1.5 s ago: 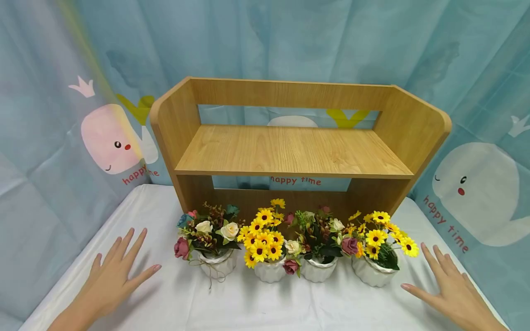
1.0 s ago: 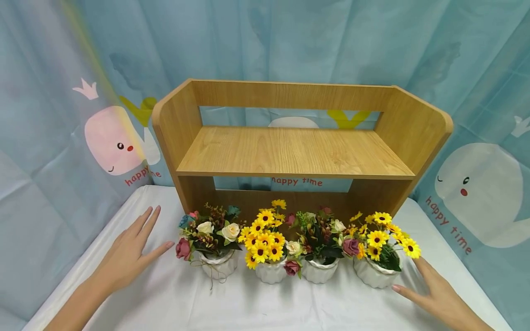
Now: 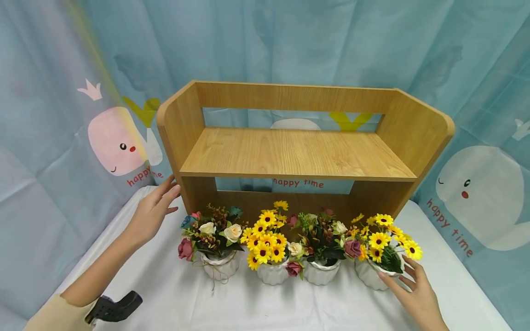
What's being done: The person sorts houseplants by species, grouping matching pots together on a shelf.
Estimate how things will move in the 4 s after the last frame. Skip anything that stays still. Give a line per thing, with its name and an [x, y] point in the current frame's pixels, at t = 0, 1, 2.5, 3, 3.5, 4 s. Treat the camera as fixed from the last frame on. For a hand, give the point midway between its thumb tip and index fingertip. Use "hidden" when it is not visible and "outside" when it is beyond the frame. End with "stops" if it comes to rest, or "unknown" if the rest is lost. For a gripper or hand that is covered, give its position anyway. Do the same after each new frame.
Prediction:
yellow sunflowers in white pot with twine: [379, 257] [380, 257] [413, 225] [401, 190] [374, 159] [340, 132]
left hand: [168, 179] [176, 157] [176, 164] stops
right hand: [391, 264] [387, 263] [430, 227] [417, 192] [391, 157] [352, 131]

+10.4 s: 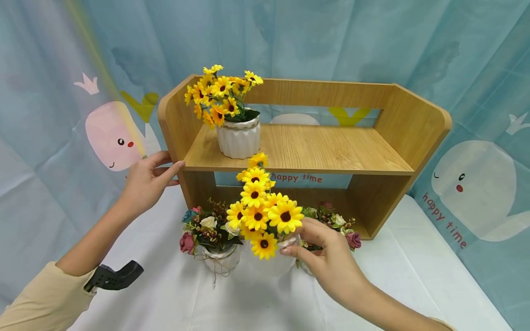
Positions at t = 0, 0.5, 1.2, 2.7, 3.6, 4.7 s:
yellow sunflowers in white ribbed pot: [267, 225] [295, 179] [330, 106] [342, 114] stops
right hand: [274, 245] [307, 207] [337, 126] [348, 125] [371, 174] [325, 259]

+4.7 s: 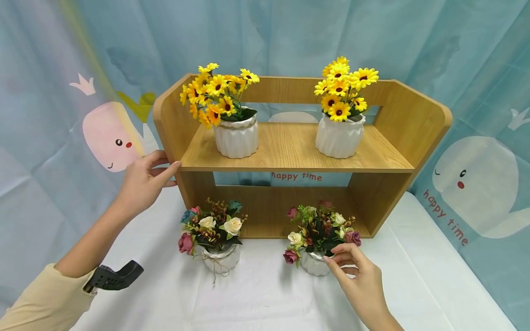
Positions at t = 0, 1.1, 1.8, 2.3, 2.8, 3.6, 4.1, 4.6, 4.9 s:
mauve and cream roses in white pot: [319, 240] [314, 242] [312, 240] [301, 220] [282, 202] [256, 197] stops
right hand: [325, 258] [311, 268] [312, 263] [304, 241] [282, 220] [257, 209] [257, 209] [257, 223] [250, 236]

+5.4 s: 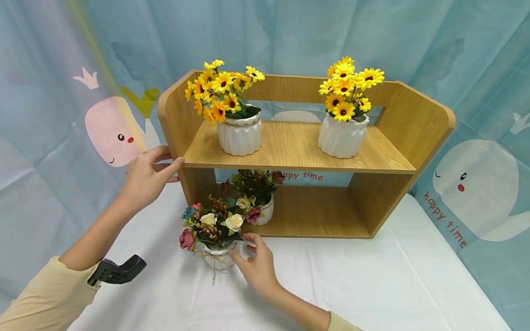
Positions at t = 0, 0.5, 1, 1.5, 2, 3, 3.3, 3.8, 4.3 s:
multicolored roses in white pot with twine bow: [217, 234] [216, 233] [212, 236] [212, 238] [213, 246] [273, 252] [295, 242] [314, 221] [323, 203]
right hand: [230, 244] [214, 243] [205, 243] [206, 243] [211, 253] [276, 263] [300, 252] [318, 232] [323, 216]

